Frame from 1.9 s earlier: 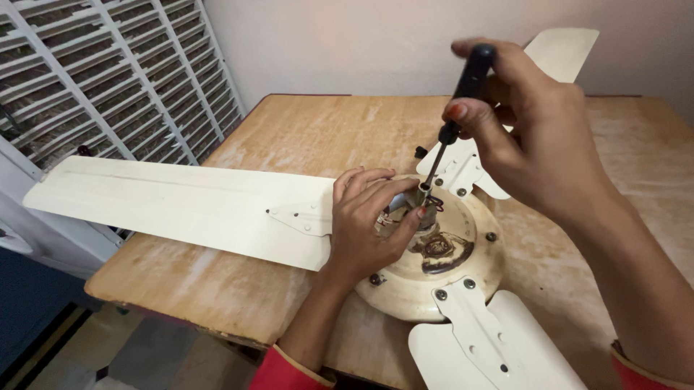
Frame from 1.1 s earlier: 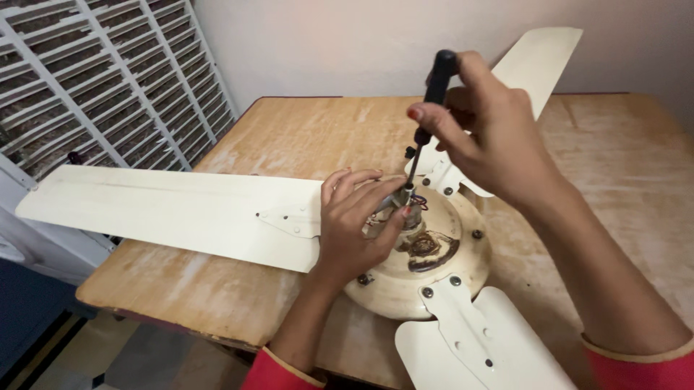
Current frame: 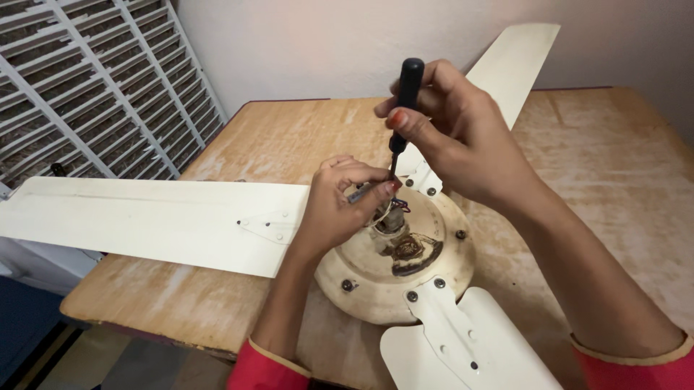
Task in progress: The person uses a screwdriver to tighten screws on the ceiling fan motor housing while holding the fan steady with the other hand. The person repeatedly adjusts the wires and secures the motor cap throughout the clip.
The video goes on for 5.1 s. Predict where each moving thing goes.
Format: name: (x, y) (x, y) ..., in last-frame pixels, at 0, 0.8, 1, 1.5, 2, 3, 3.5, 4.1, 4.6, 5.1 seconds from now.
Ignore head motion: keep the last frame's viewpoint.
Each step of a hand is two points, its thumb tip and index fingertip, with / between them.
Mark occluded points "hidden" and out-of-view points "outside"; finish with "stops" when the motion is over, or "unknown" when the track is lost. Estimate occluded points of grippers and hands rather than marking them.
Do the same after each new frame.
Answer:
black-handled screwdriver: (401, 125) (393, 130) (406, 110) (468, 159) (423, 250) (428, 231) (435, 216) (434, 213) (467, 184) (543, 188)
silver cylindrical fan capacitor with wires: (363, 193) (398, 192) (396, 193) (392, 187) (389, 189) (367, 198) (359, 202) (358, 204) (363, 202) (364, 200)
left hand: (395, 187)/(393, 179) (390, 202)/(386, 179) (385, 203)/(389, 181) (374, 204)/(375, 188) (372, 207)/(371, 202) (384, 204)/(387, 183) (388, 205)/(391, 183) (386, 207)/(387, 183) (389, 205)/(390, 182) (392, 204)/(390, 184)
right hand: (391, 116)/(396, 95) (387, 129)/(395, 98) (403, 93)/(403, 50) (436, 166)/(435, 155) (395, 225)/(403, 216) (400, 215)/(404, 201) (409, 210)/(406, 194) (417, 212)/(402, 197) (433, 182)/(433, 178) (562, 143)/(545, 166)

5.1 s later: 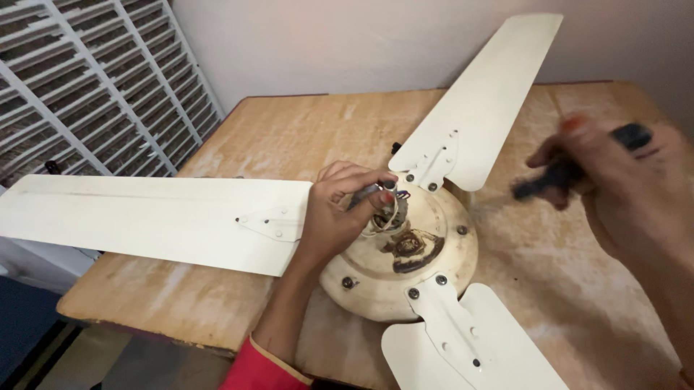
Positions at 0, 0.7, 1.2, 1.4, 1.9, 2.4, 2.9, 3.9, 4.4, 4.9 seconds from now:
black-handled screwdriver: (548, 180) (489, 209) (481, 218) (477, 218) (458, 216) (454, 192) (486, 160) (426, 87) (417, 111) (401, 119)
left hand: (394, 199)/(391, 179) (387, 196)/(392, 177) (388, 197)/(392, 176) (387, 195)/(392, 177) (391, 197)/(394, 176) (388, 198)/(390, 176) (389, 198)/(390, 177) (386, 203)/(394, 191) (376, 197)/(383, 180) (383, 199)/(386, 178)
right hand: (567, 133)/(550, 157) (497, 217)/(499, 204) (485, 228)/(499, 220) (483, 233)/(490, 222) (484, 240)/(469, 223) (451, 197)/(472, 193) (486, 177)/(489, 152) (435, 68)/outside (419, 103)/(429, 41) (402, 114)/(403, 23)

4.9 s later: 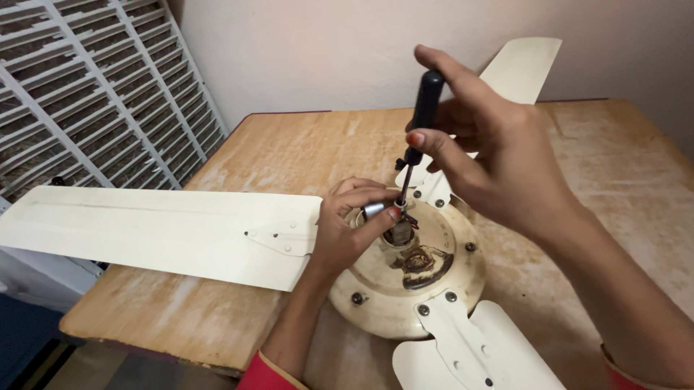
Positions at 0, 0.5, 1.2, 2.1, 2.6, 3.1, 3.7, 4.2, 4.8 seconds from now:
black-handled screwdriver: (416, 141) (402, 140) (407, 144) (412, 141) (493, 136) (526, 259) (504, 279) (498, 283) hidden
silver cylindrical fan capacitor with wires: (375, 210) (373, 211) (408, 203) (400, 200) (375, 216) (365, 221) (371, 221) (373, 225) (407, 243)
left hand: (394, 216)/(397, 195) (397, 214)/(394, 194) (397, 213)/(394, 196) (396, 212)/(394, 194) (400, 218)/(395, 199) (390, 214)/(386, 199) (345, 185)/(368, 192) (342, 185)/(364, 205) (372, 227)/(376, 219)
right hand: (417, 136)/(420, 50) (388, 138)/(398, 73) (393, 151)/(405, 112) (397, 144)/(415, 122) (503, 158)/(519, 132) (525, 272)/(538, 263) (504, 262)/(514, 249) (361, 279)/(399, 190) (427, 253)/(433, 223)

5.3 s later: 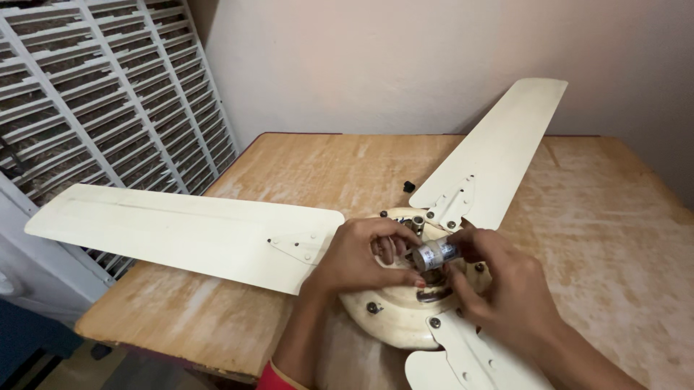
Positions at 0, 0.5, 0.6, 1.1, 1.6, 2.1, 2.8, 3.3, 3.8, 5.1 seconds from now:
silver cylindrical fan capacitor with wires: (436, 253) (435, 254) (436, 254) (432, 254) (432, 254) (431, 255) (429, 256) (426, 256) (423, 257) (421, 259)
left hand: (417, 285)/(419, 243) (426, 268)/(414, 244) stops
right hand: (456, 270)/(458, 239) (458, 270)/(460, 240) (460, 269)/(457, 237) (457, 264)/(454, 231) (457, 261)/(453, 232) (460, 262)/(450, 234) (457, 266)/(445, 233) (454, 268)/(444, 233) (443, 269)/(439, 234) (444, 270)/(437, 237)

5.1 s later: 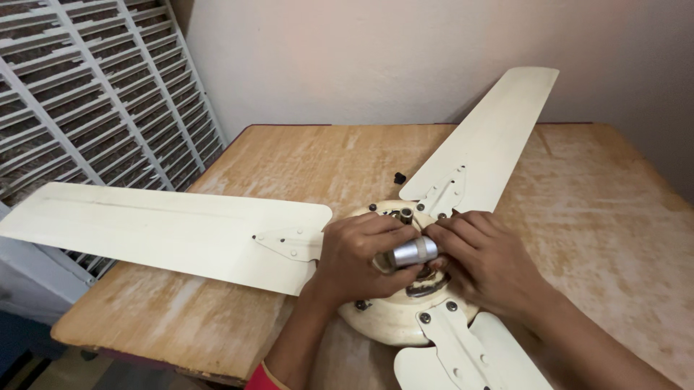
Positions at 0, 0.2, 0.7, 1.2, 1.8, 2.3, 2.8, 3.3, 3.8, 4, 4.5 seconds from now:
black-handled screwdriver: hidden hidden hidden hidden hidden (517, 290) (577, 287) (527, 222) (494, 234) (496, 222) (493, 118)
silver cylindrical fan capacitor with wires: (413, 252) (412, 252) (411, 253) (410, 252) (392, 246) (390, 238) (381, 232) (383, 228) (384, 222) (387, 220) (381, 223)
left hand: (417, 263)/(414, 231) (415, 264)/(413, 233) (417, 265)/(415, 231) (418, 265)/(416, 233) (389, 277)/(399, 232) (397, 260)/(397, 224) (407, 241)/(398, 211) (400, 240)/(400, 210) (388, 222)/(399, 204) (404, 224)/(403, 203) (403, 217)/(406, 197)
right hand: (437, 263)/(429, 229) (432, 265)/(429, 233) (434, 266)/(431, 232) (433, 268)/(428, 245) (434, 269)/(435, 249) (503, 237)/(514, 229) (548, 260)/(556, 262) (504, 216)/(517, 212) (502, 252)/(498, 209) (510, 242)/(505, 220) (525, 117)/(522, 104)

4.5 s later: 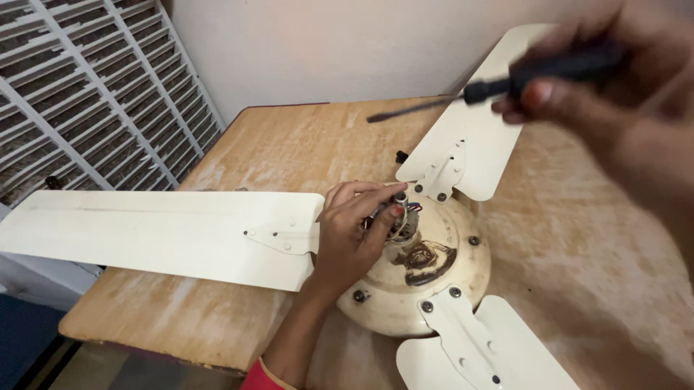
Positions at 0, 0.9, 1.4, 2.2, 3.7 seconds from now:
black-handled screwdriver: (493, 89) (438, 113) (411, 129) (395, 134) (399, 136)
right hand: (535, 84)/(531, 68) (439, 81)/(438, 44) (423, 105)/(400, 48) (392, 125)/(383, 60) (408, 124)/(391, 77)

